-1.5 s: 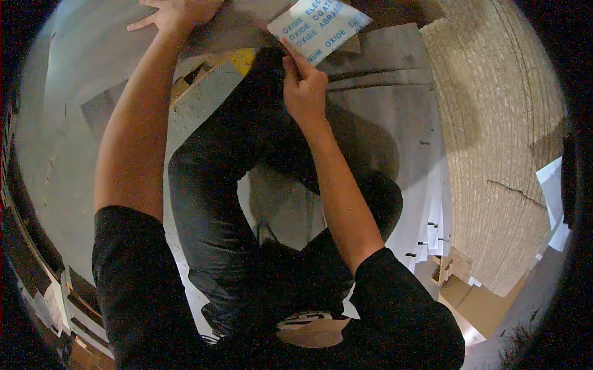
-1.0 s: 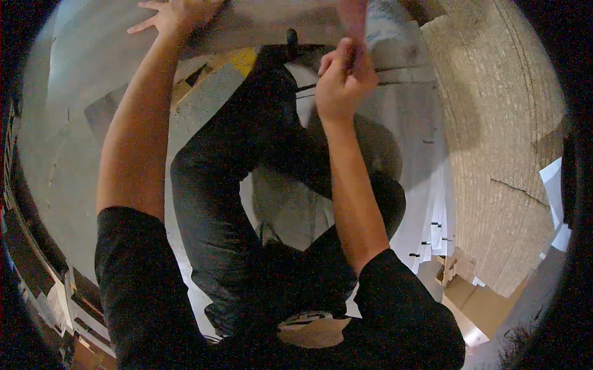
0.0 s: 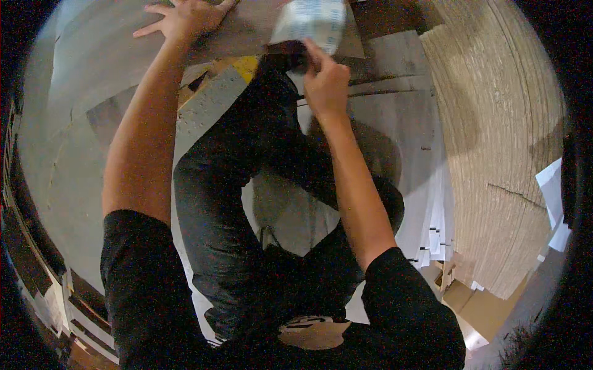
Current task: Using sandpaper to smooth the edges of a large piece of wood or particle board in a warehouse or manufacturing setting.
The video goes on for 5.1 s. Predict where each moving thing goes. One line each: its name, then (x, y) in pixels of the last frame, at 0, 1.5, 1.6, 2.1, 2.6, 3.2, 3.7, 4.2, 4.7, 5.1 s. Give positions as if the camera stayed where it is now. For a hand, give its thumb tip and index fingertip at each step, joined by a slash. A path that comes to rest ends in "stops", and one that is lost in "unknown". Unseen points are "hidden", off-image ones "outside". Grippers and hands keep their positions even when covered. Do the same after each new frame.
sandpaper sheet, red with blue-printed backing: (313, 24) (332, 27) (333, 27) (334, 30) (336, 29) (336, 33) (340, 35) (338, 37) stops
right hand: (309, 64)/(306, 38) (302, 49)/(304, 46) (303, 47)/(304, 43) (302, 53)/(305, 49) (302, 56)/(304, 54) (303, 61)/(304, 59) (302, 64)/(302, 58) (303, 67)/(304, 61) (303, 73)/(303, 64) (302, 76)/(301, 65)

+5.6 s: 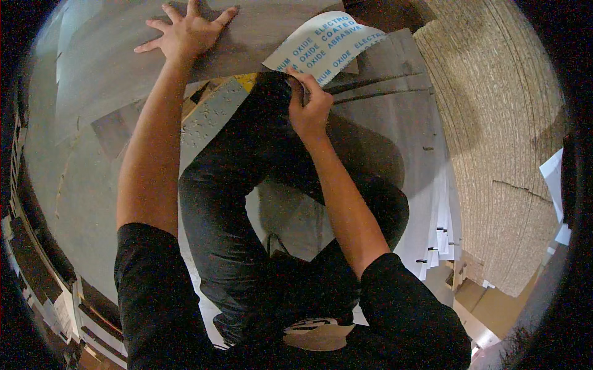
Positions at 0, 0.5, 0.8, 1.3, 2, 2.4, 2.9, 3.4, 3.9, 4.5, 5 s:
sandpaper sheet, red with blue-printed backing: (323, 45) (321, 50) (317, 57) (293, 118) (343, 103) (323, 40) (317, 115) (278, 62) (347, 147) (363, 178) (318, 202)
notched gray-brown wood panel: (215, 33) (215, 33) (215, 33) (215, 33) (215, 33) (215, 33) (215, 33) (215, 33) (248, 31) hidden hidden
right hand: (292, 85)/(290, 71) (292, 89)/(290, 74) (293, 85)/(291, 77) (291, 133)/(293, 129) (346, 149)/(340, 147) (289, 86)/(288, 61) (324, 164)/(323, 149) (283, 95)/(282, 85) (351, 181)/(349, 177) (366, 212)/(360, 208) (334, 219)/(333, 218)

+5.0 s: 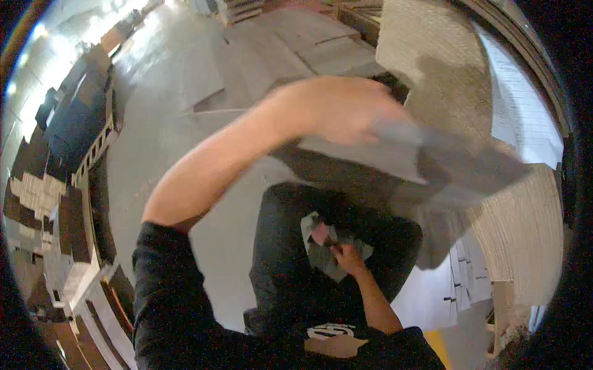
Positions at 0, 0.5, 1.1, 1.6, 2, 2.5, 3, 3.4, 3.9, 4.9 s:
sandpaper sheet, red with blue-printed backing: (322, 233) (323, 231) (326, 229) (322, 232) (325, 227) (362, 217) (382, 185) (394, 174) (466, 190) (460, 174)
notched gray-brown wood panel: (357, 162) (429, 193) (423, 207) (393, 181) stops
notched gray-brown wood panel: (264, 74) (264, 74) (264, 74) (264, 74) (278, 93) (263, 102) (275, 133) (277, 135) (301, 149) (273, 146)
left hand: (381, 146)/(402, 133) (486, 243)/(484, 240) (472, 236)/(478, 229) (354, 123)/(349, 106) (268, 138)/(274, 117) (272, 149)/(282, 136) (324, 223)/(333, 210) (267, 184)/(254, 173) (271, 177)/(256, 165) (213, 161)/(222, 151)
right hand: (333, 248)/(334, 250) (333, 249)/(338, 236) (331, 253)/(329, 242) (329, 248)/(328, 245) (334, 247)/(333, 247) (362, 237)/(354, 240) (348, 197)/(371, 182) (363, 186)/(383, 170) (439, 203)/(454, 185) (442, 197)/(458, 171)

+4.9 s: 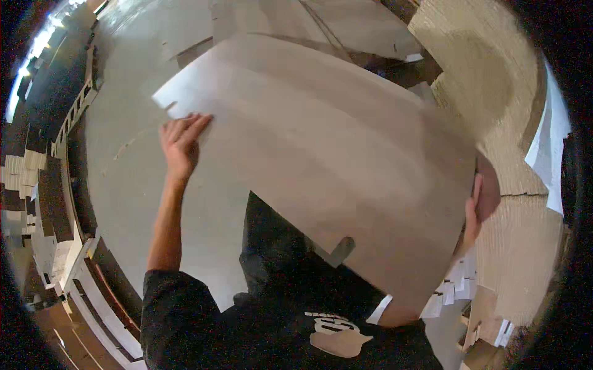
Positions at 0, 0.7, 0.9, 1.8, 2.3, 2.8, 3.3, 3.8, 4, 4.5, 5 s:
sandpaper sheet, red with blue-printed backing: (487, 187) (472, 126) (467, 120) (460, 152) (399, 162) (387, 160) (405, 146) (313, 145) (316, 158) (338, 214) (300, 163)
notched gray-brown wood panel: (320, 148) (303, 72) (283, 67) (277, 111) (285, 95) (272, 85) (282, 97) (280, 138) (283, 140) (289, 145) (289, 145)
left hand: (197, 126)/(209, 114) (148, 52)/(139, 51) (139, 60)/(131, 59) (281, 154)/(298, 129) (279, 145)/(294, 118) (272, 130)/(284, 102) (293, 93)/(281, 62) (309, 94)/(295, 65) unknown
right hand: (466, 207)/(484, 181) (454, 132)/(457, 122) (451, 131)/(458, 121) (462, 177)/(455, 157) (404, 187)/(392, 171) (395, 188)/(380, 175) (406, 181)/(380, 175) (314, 194)/(297, 169) (303, 208)/(286, 181) (336, 233)/(332, 217) (297, 205)/(290, 181)

